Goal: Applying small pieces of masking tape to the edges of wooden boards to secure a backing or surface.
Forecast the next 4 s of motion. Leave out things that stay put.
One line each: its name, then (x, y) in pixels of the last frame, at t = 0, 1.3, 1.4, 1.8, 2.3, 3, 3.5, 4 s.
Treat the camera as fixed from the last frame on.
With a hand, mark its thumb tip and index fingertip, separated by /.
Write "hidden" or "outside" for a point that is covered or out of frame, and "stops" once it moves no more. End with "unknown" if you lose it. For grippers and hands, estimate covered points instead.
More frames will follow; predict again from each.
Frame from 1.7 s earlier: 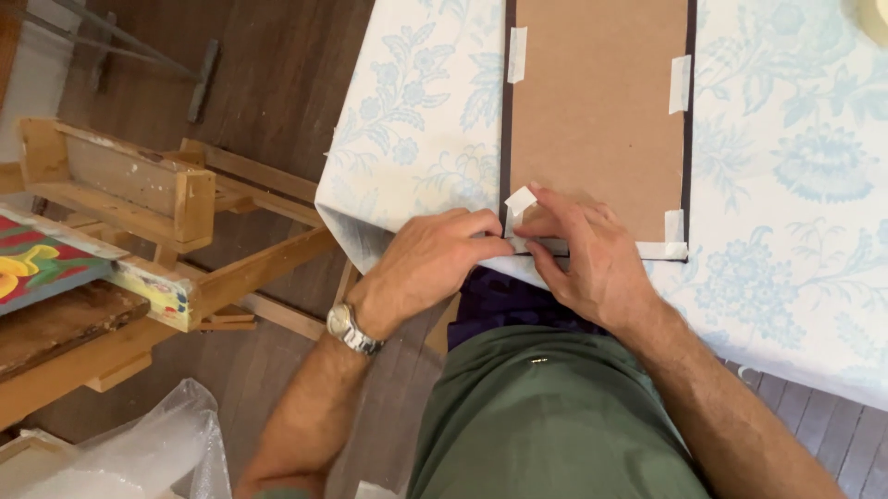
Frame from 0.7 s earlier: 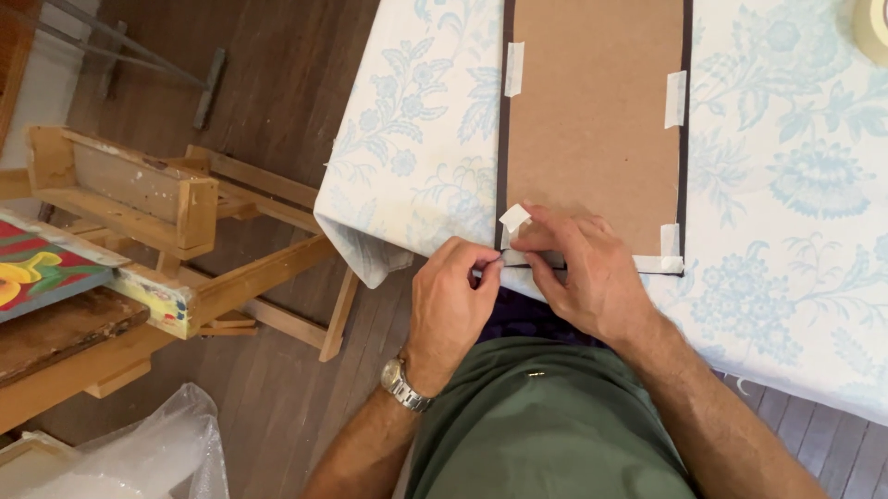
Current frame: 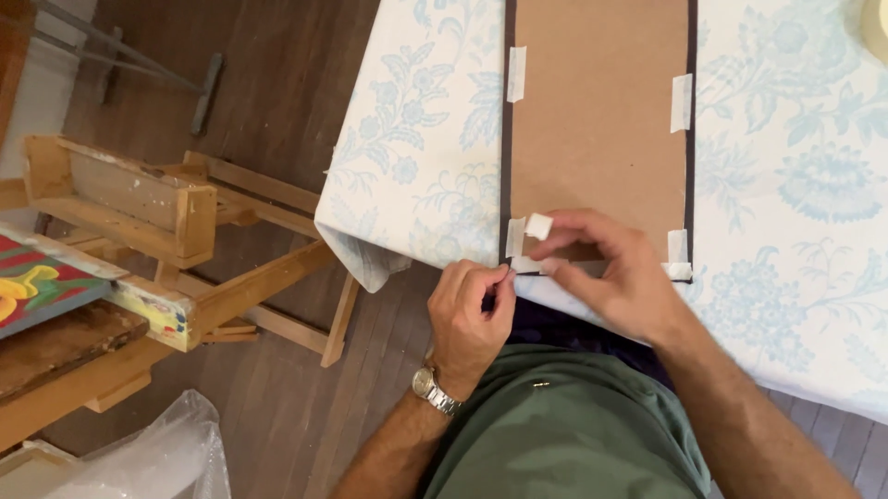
left hand: (508, 270)/(506, 274) (502, 285)/(502, 279) (501, 285)/(501, 281) (495, 290)/(502, 282) (496, 292)/(506, 280) (501, 292)/(510, 280) (504, 287)/(511, 277) (520, 285)/(518, 264)
right hand: (543, 272)/(538, 229) (510, 257)/(542, 268) (510, 259)/(542, 268) (512, 263)/(541, 270) (521, 255)/(558, 270) (536, 272)/(575, 260) (564, 273)/(601, 255) (568, 272)/(598, 252)

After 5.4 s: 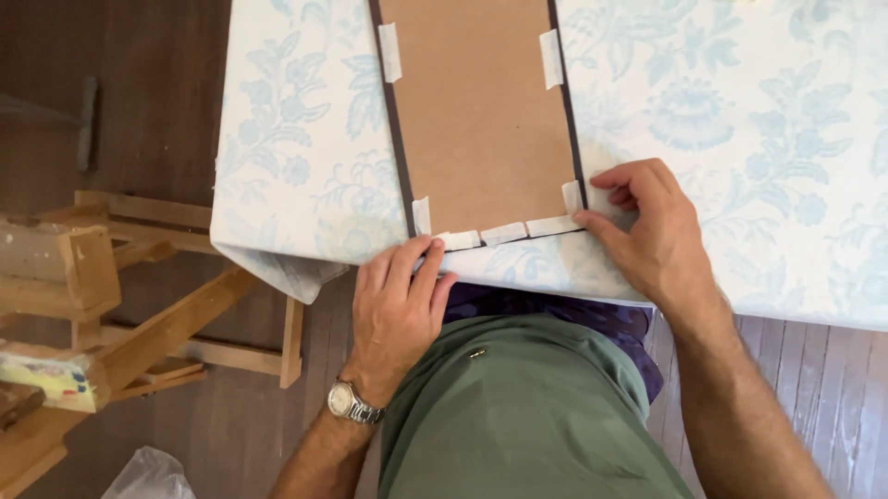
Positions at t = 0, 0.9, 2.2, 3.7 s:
long board with reddish-brown covering: (479, 118) (479, 118) outside (509, 197)
left hand: (451, 268)/(440, 243) (375, 219)/(381, 206) (410, 108)/(404, 72) (257, 138)/(268, 117)
right hand: (582, 216)/(598, 186) (737, 30)/outside (580, 61)/(592, 72) (689, 126)/(695, 97)

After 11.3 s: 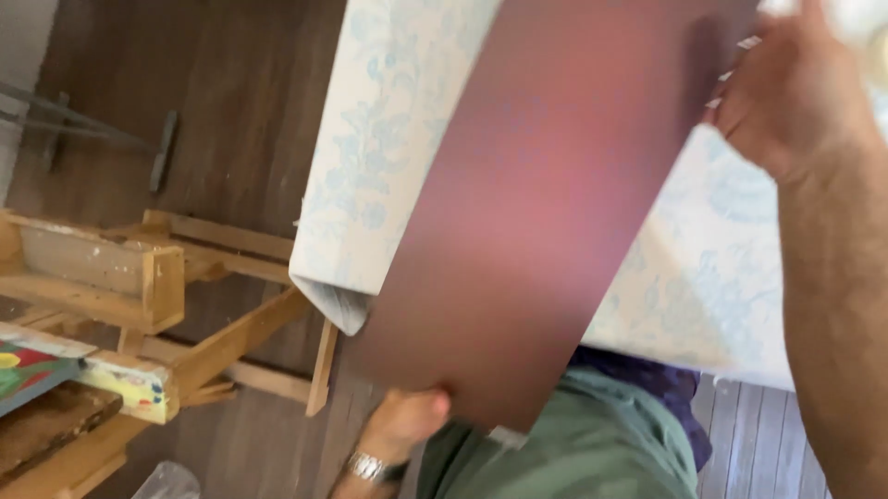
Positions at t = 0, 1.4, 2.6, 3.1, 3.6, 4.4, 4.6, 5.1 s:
long board with reddish-brown covering: (555, 201) (632, 227) stops
left hand: (445, 400)/(447, 362) (610, 334)/(600, 280) (582, 340)/(635, 305) (587, 347)/(636, 304) (626, 378)/(634, 304) stops
right hand: outside (693, 380)/(733, 383) (613, 369)/(591, 376) (606, 371)/(588, 367) (614, 364)/(612, 362) (721, 363)/(700, 368) (713, 361)/(694, 362) (710, 359)/(707, 370)

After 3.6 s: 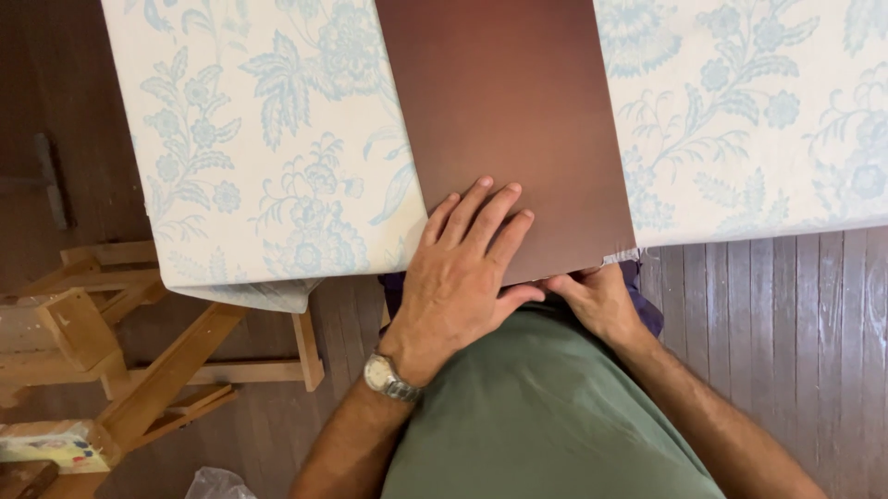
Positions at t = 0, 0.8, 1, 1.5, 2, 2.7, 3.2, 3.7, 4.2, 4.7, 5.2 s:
right hand: (542, 275)/(541, 273) (634, 248)/(612, 260) (627, 248)/(605, 255) (623, 247)/(621, 260) (620, 260)/(630, 253) (596, 282)/(607, 259) (612, 286)/(621, 258) (636, 245)/(637, 256) (635, 246)/(622, 249) (639, 242)/(625, 255) (649, 244)/(637, 255)

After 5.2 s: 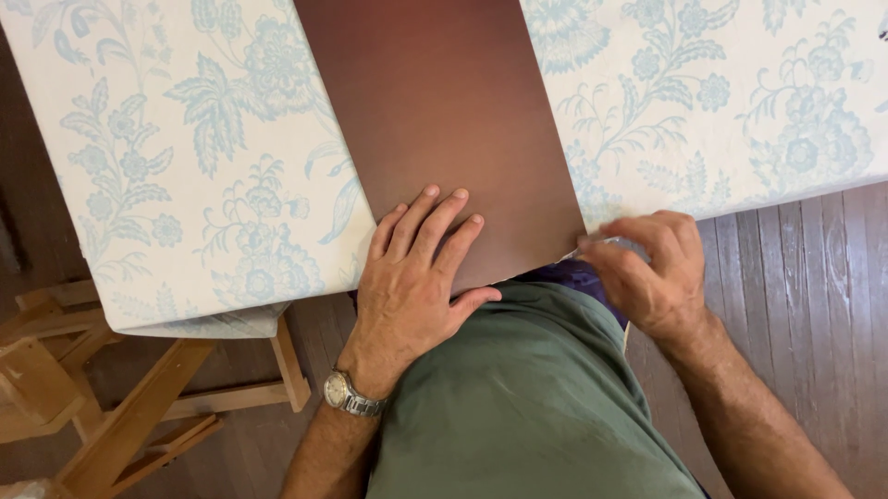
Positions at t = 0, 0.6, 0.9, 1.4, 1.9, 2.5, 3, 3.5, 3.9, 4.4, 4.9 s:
right hand: (597, 237)/(587, 250) (592, 236)/(587, 246) (589, 234)/(587, 246) (595, 237)/(613, 247) (590, 252)/(586, 262) (575, 263)/(573, 268) (563, 261)/(556, 272) (568, 253)/(557, 271) (571, 245)/(558, 272) (583, 260)/(563, 276) (582, 246)/(570, 272)

